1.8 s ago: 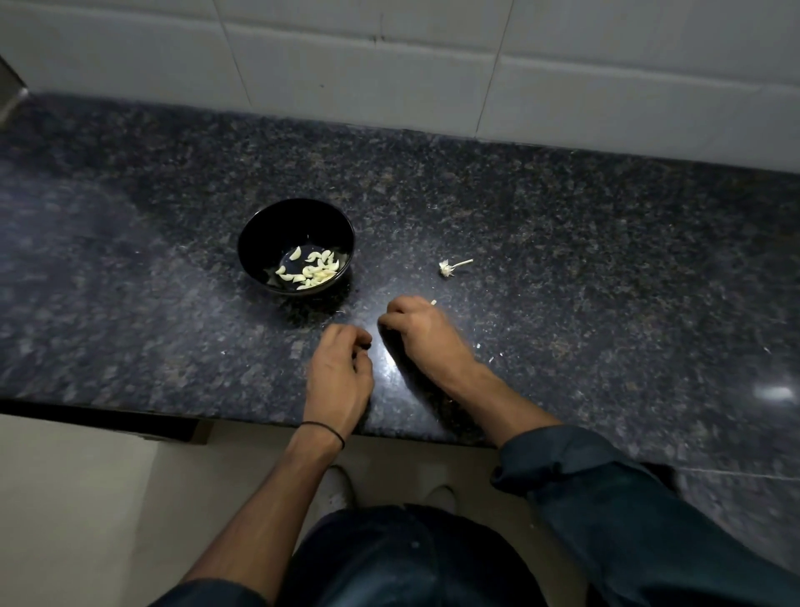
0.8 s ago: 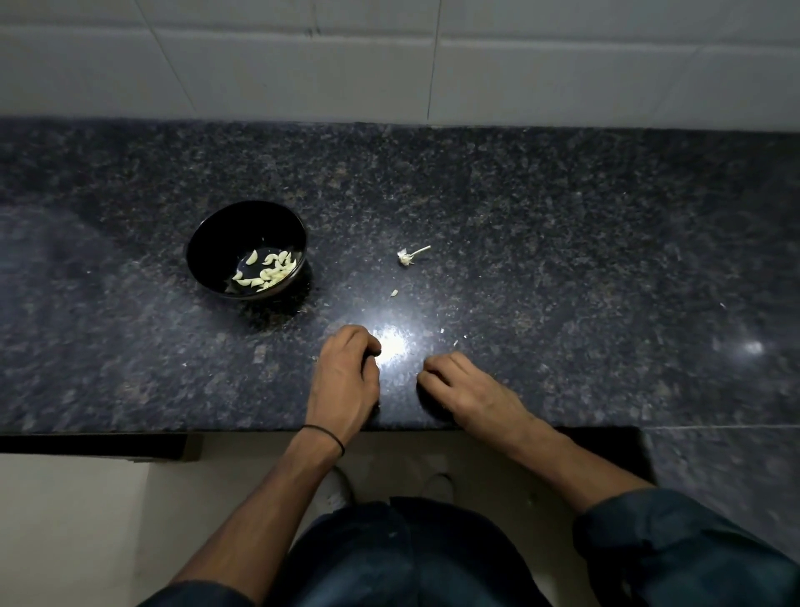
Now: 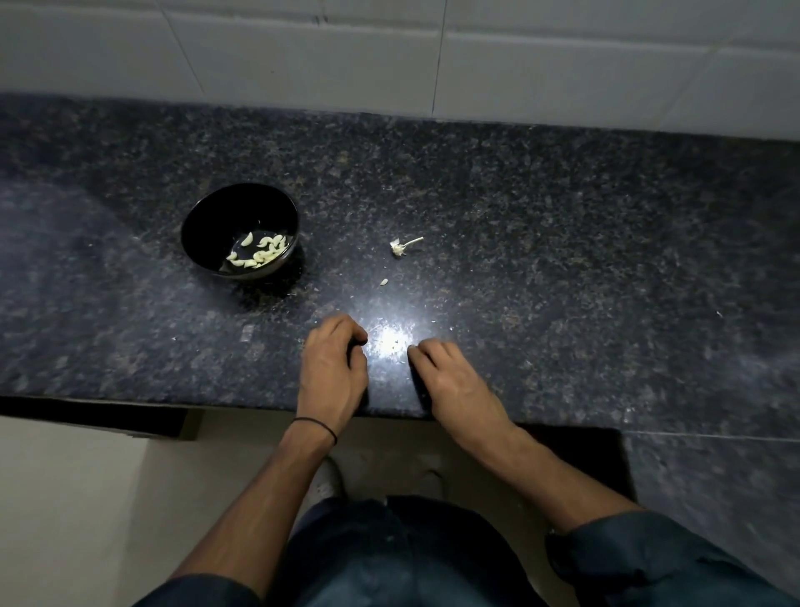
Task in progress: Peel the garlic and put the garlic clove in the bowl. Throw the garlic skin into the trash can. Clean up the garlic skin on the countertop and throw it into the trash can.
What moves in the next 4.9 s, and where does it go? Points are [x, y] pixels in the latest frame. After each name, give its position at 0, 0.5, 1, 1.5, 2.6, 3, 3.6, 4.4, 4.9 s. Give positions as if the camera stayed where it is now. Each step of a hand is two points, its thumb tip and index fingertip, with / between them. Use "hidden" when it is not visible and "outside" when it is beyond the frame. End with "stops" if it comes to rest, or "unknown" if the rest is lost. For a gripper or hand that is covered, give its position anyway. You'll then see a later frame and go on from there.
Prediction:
pinch of garlic skin bits: hidden hidden [443, 357] [468, 531] outside hidden hidden hidden hidden
left hand: [351, 352]/[362, 345] [354, 358]/[364, 349] [366, 344]/[374, 344] [420, 463]/[430, 469] outside outside outside [363, 429]/[373, 438] [366, 295]/[373, 287]
right hand: [432, 374]/[415, 352] [429, 378]/[416, 365] [443, 359]/[445, 344] [469, 539]/[485, 523] outside outside outside [440, 499]/[423, 483] [429, 294]/[421, 296]

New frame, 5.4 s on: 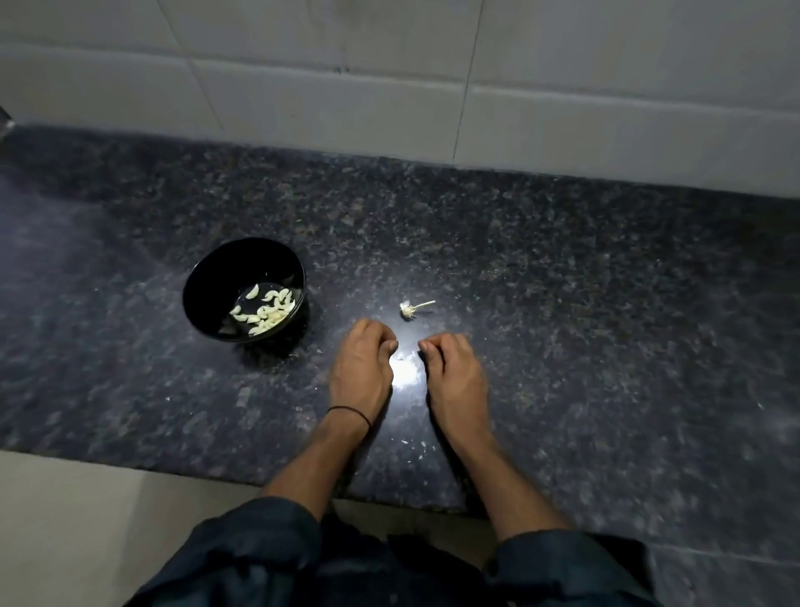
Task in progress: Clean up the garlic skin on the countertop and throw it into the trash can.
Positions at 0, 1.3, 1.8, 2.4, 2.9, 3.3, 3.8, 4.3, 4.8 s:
garlic stem with root base: [411, 308] [408, 306] [388, 337] [360, 382] [329, 418] [361, 551] [376, 535] [371, 532] [367, 531]
left hand: [387, 342]/[392, 347] [356, 364]/[366, 356] [359, 357]/[370, 354] [343, 359]/[377, 364] [313, 370]/[354, 385] [311, 465]/[399, 519] [326, 450]/[412, 484] [315, 448]/[401, 488] [312, 446]/[401, 491]
right hand: [429, 343]/[426, 354] [401, 312]/[406, 294] [386, 334]/[394, 357] [356, 391]/[354, 367] [445, 354]/[441, 347] [441, 310]/[426, 316] [366, 471]/[350, 507] [441, 319]/[421, 338] [425, 397]/[386, 418]

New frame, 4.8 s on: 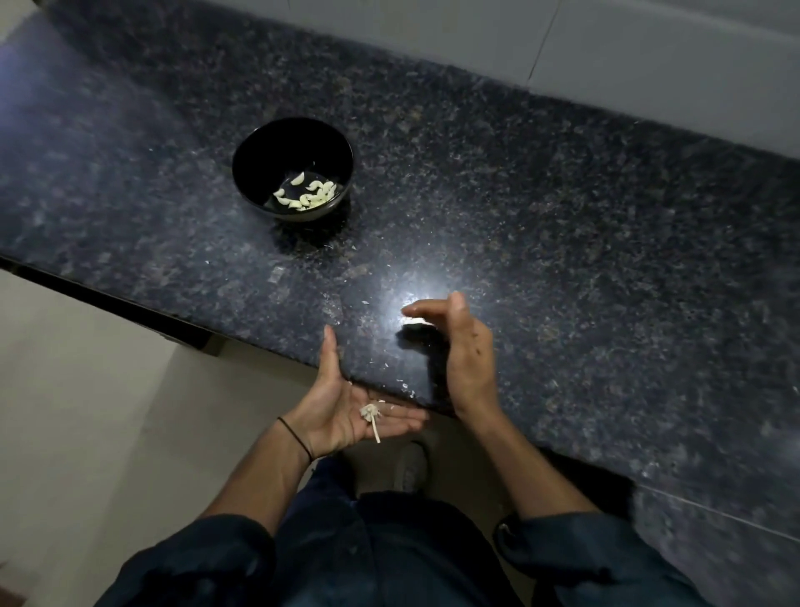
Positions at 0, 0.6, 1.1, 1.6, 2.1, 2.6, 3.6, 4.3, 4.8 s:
garlic stem with root base: [371, 415] [334, 404] [313, 397] [311, 393] [313, 393] [316, 397] [310, 426] outside outside
left hand: [335, 327]/[408, 391] [293, 316]/[372, 371] [278, 311]/[357, 367] [272, 307]/[355, 377] [274, 309]/[353, 371] [329, 340]/[357, 369] [338, 413]/[351, 428] outside outside
right hand: [454, 298]/[411, 314] [462, 191]/[425, 212] [285, 331]/[278, 381] [304, 251]/[298, 266] [356, 277]/[328, 303] [390, 290]/[355, 321] [414, 364]/[374, 380] outside outside

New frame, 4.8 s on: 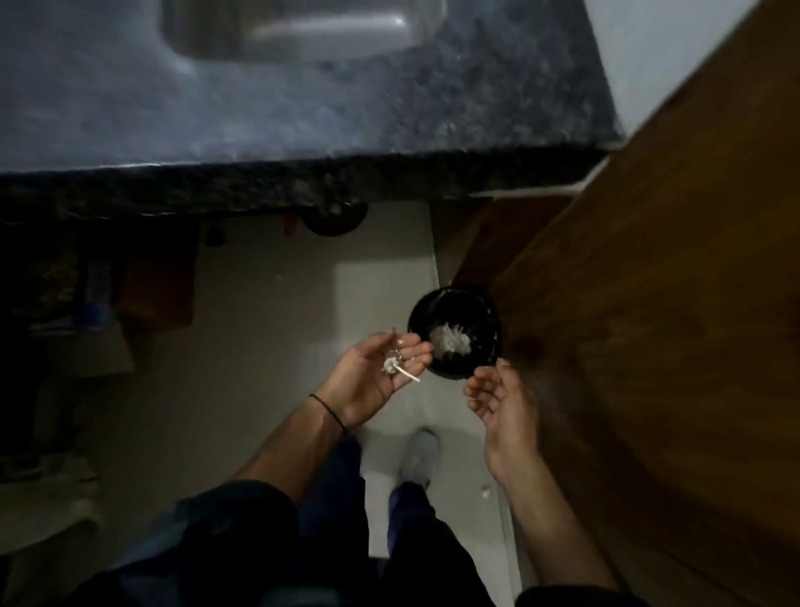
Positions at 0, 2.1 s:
left hand: [398, 334]/[421, 342] [441, 341]/[444, 344]
right hand: [497, 363]/[476, 374] [470, 319]/[466, 311]

